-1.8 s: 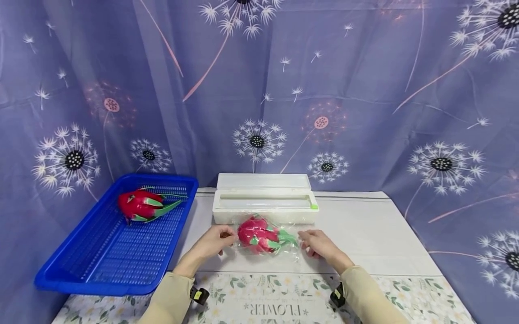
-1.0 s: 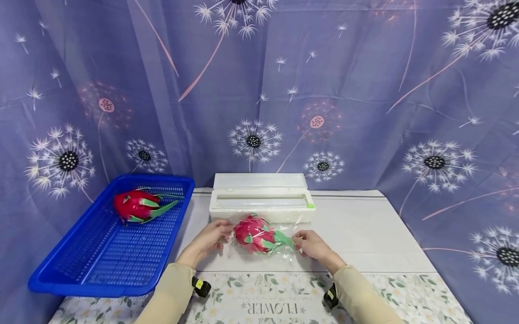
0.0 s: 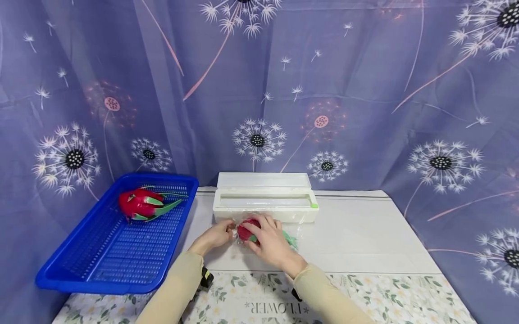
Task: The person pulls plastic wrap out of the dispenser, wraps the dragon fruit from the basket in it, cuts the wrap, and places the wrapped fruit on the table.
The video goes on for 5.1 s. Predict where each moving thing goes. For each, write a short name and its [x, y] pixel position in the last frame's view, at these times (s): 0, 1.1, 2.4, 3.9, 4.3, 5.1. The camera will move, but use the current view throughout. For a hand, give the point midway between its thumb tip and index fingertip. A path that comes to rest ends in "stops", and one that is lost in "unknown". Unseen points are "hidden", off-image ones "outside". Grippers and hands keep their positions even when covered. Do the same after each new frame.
left hand: [238, 235] [238, 233] [242, 236] [248, 233] [249, 233] [251, 236]
right hand: [245, 233] [246, 237] [249, 240] [252, 242] stops

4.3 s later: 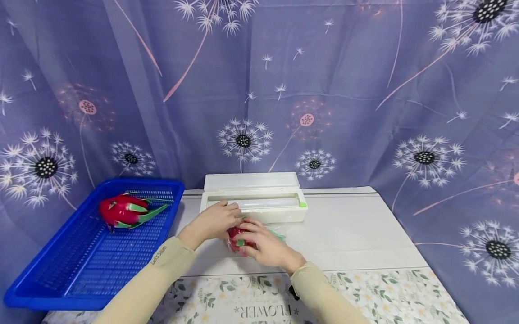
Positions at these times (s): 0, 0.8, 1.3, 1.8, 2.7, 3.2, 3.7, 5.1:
left hand: [236, 236] [239, 239] [243, 232] [269, 250] [286, 250] [288, 240] stops
right hand: [239, 246] [241, 246] [250, 235] [294, 231] [292, 244] [292, 242] [292, 238] [281, 252]

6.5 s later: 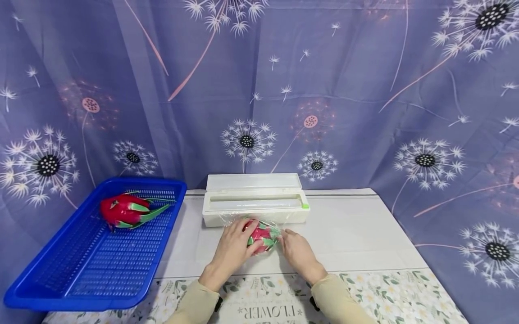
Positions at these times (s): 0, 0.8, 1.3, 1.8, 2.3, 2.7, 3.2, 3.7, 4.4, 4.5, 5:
clear plastic wrap sheet: [260, 233] [258, 233] [260, 234] [274, 230] stops
left hand: [263, 230] [259, 234] [261, 233] [276, 225] [292, 216] [304, 209] [306, 206] [307, 205] [306, 206] [305, 206] [301, 206]
right hand: [281, 234] [282, 236] [300, 226] [306, 207] [305, 208] stops

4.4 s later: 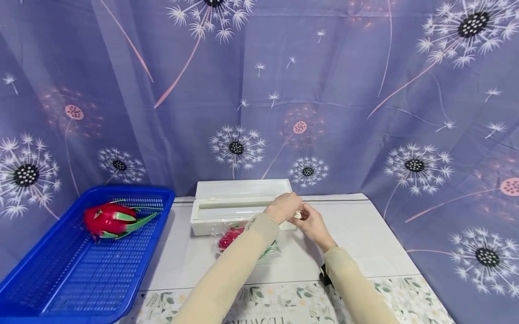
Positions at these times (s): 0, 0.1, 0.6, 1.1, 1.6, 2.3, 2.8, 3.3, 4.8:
left hand: [296, 212] [296, 213] [291, 213] [289, 215] [284, 215] [281, 216] [279, 216] [275, 217] [263, 215]

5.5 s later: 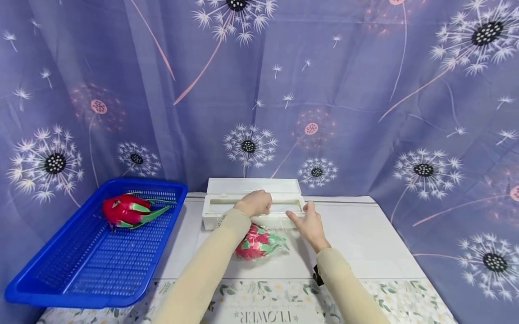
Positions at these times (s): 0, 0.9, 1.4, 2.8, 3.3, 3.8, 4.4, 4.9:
left hand: [268, 212] [250, 212] [223, 212] [211, 213] [216, 209] [221, 216] [223, 219] [231, 219]
right hand: [297, 211] [300, 211] [300, 211] [299, 211] [299, 209] [289, 206] [282, 210] [289, 210]

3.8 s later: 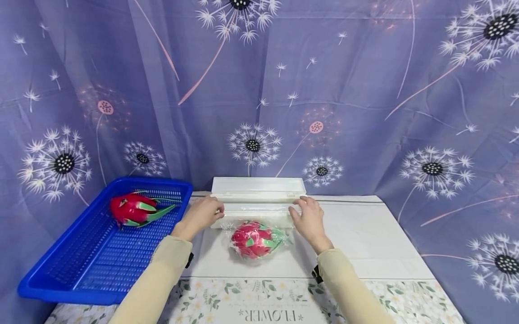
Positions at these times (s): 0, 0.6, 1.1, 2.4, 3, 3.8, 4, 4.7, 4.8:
left hand: [226, 215] [227, 218] [235, 218] [231, 217] [242, 224] [263, 234] [262, 235] [267, 239] [267, 241]
right hand: [294, 205] [286, 209] [293, 209] [299, 214] [291, 220] [295, 233] [290, 242] [274, 256] [274, 256]

